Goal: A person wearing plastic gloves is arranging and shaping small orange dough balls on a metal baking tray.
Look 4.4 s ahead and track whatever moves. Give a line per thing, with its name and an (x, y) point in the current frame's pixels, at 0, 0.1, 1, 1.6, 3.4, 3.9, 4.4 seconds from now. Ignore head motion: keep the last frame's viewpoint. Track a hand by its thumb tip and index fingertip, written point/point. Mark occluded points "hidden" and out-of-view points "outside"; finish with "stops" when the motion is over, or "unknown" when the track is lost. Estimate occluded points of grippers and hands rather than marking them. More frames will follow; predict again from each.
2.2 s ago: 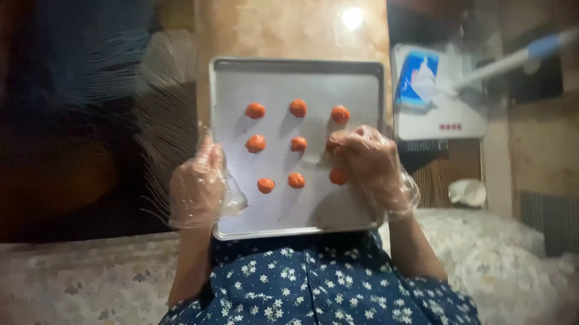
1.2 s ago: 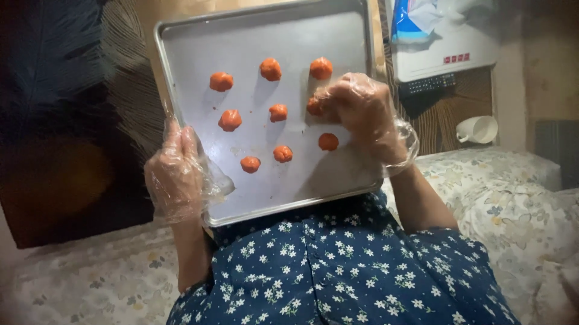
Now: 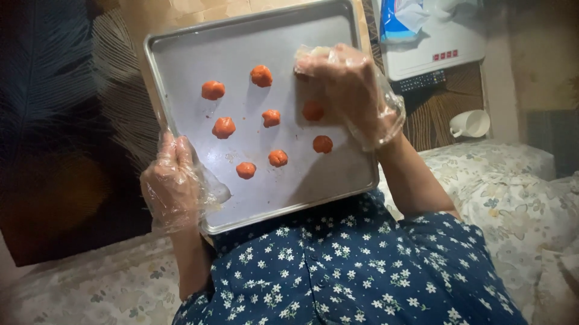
orange dough ball: (304, 70) (301, 67) (293, 73) stops
right hand: (318, 59)/(301, 61) (314, 56)/(315, 69) (283, 58)/(287, 61) (276, 66)/(258, 71) (240, 102)/(210, 112) (243, 137)/(201, 132) (260, 118)/(242, 109)

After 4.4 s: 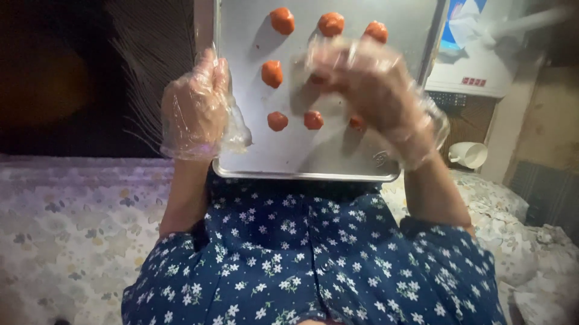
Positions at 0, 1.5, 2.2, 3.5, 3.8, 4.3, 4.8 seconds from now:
left hand: (220, 63)/(213, 52) (222, 61)/(213, 57) (219, 58)/(215, 61) (223, 59)/(218, 66) (221, 59)/(216, 69) (220, 61)/(216, 69) (221, 68)/(217, 76)
right hand: (321, 73)/(311, 55) (336, 126)/(334, 124) (331, 76)/(329, 64) (328, 88)/(320, 84) (330, 68)/(332, 70) (330, 75)/(328, 67) (319, 82)/(319, 68)

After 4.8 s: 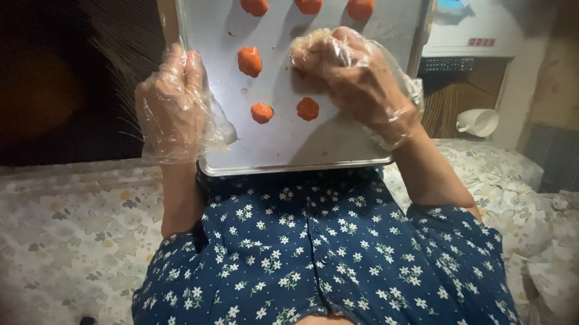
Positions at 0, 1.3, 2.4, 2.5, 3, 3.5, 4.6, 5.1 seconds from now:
left hand: (190, 63)/(187, 72) (201, 94)/(188, 85) (185, 53)/(187, 72) (188, 49)/(188, 66) (191, 56)/(194, 69) (204, 62)/(190, 54) (198, 60)/(188, 54) (199, 63)/(189, 57)
right hand: (299, 66)/(295, 52) (314, 55)/(301, 41) (341, 52)/(323, 56) (331, 76)/(301, 60) (340, 66)/(308, 47) (355, 50)/(345, 46) (340, 83)/(355, 44) (340, 62)/(341, 43)

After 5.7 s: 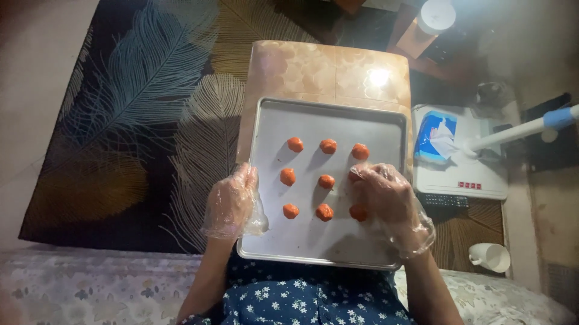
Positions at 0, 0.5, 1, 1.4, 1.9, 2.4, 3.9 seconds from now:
left hand: (256, 172)/(248, 169) (256, 172)/(249, 174) (260, 170)/(254, 172) (256, 169)/(252, 178) (255, 166)/(250, 182) (251, 168)/(245, 184) (249, 168)/(241, 185)
right hand: (362, 176)/(361, 175) (356, 178)/(361, 182) (359, 180)/(350, 173) (357, 167)/(354, 166) (363, 182)/(363, 167) (364, 191)/(362, 166) (336, 195)/(327, 187)

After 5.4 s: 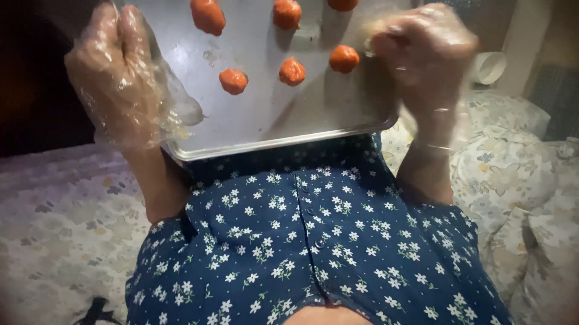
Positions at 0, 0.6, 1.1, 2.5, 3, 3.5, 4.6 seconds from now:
left hand: (121, 14)/(124, 60) (116, 15)/(119, 56) (108, 16)/(110, 57) (104, 5)/(103, 53) (115, 34)/(104, 53) (110, 20)/(103, 50) outside/(109, 1)
right hand: (372, 27)/(385, 35) (284, 9)/(288, 16) (309, 14)/outside outside unknown

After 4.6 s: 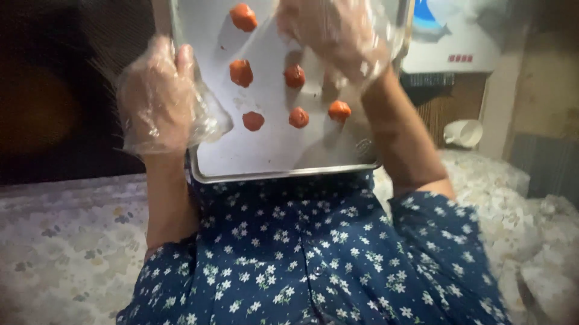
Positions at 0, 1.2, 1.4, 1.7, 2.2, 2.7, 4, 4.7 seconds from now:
left hand: (184, 49)/(177, 64) (185, 19)/outside (184, 19)/(177, 4) (185, 18)/(177, 2) (186, 20)/outside (179, 22)/(181, 35) (193, 48)/(183, 18) (191, 38)/(184, 8)
right hand: (303, 20)/(304, 20) (307, 31)/(302, 51) (318, 55)/(300, 57) (301, 24)/(296, 41) (291, 29)/(288, 40) (304, 49)/(298, 43) (352, 38)/(329, 47) (305, 29)/(298, 37)

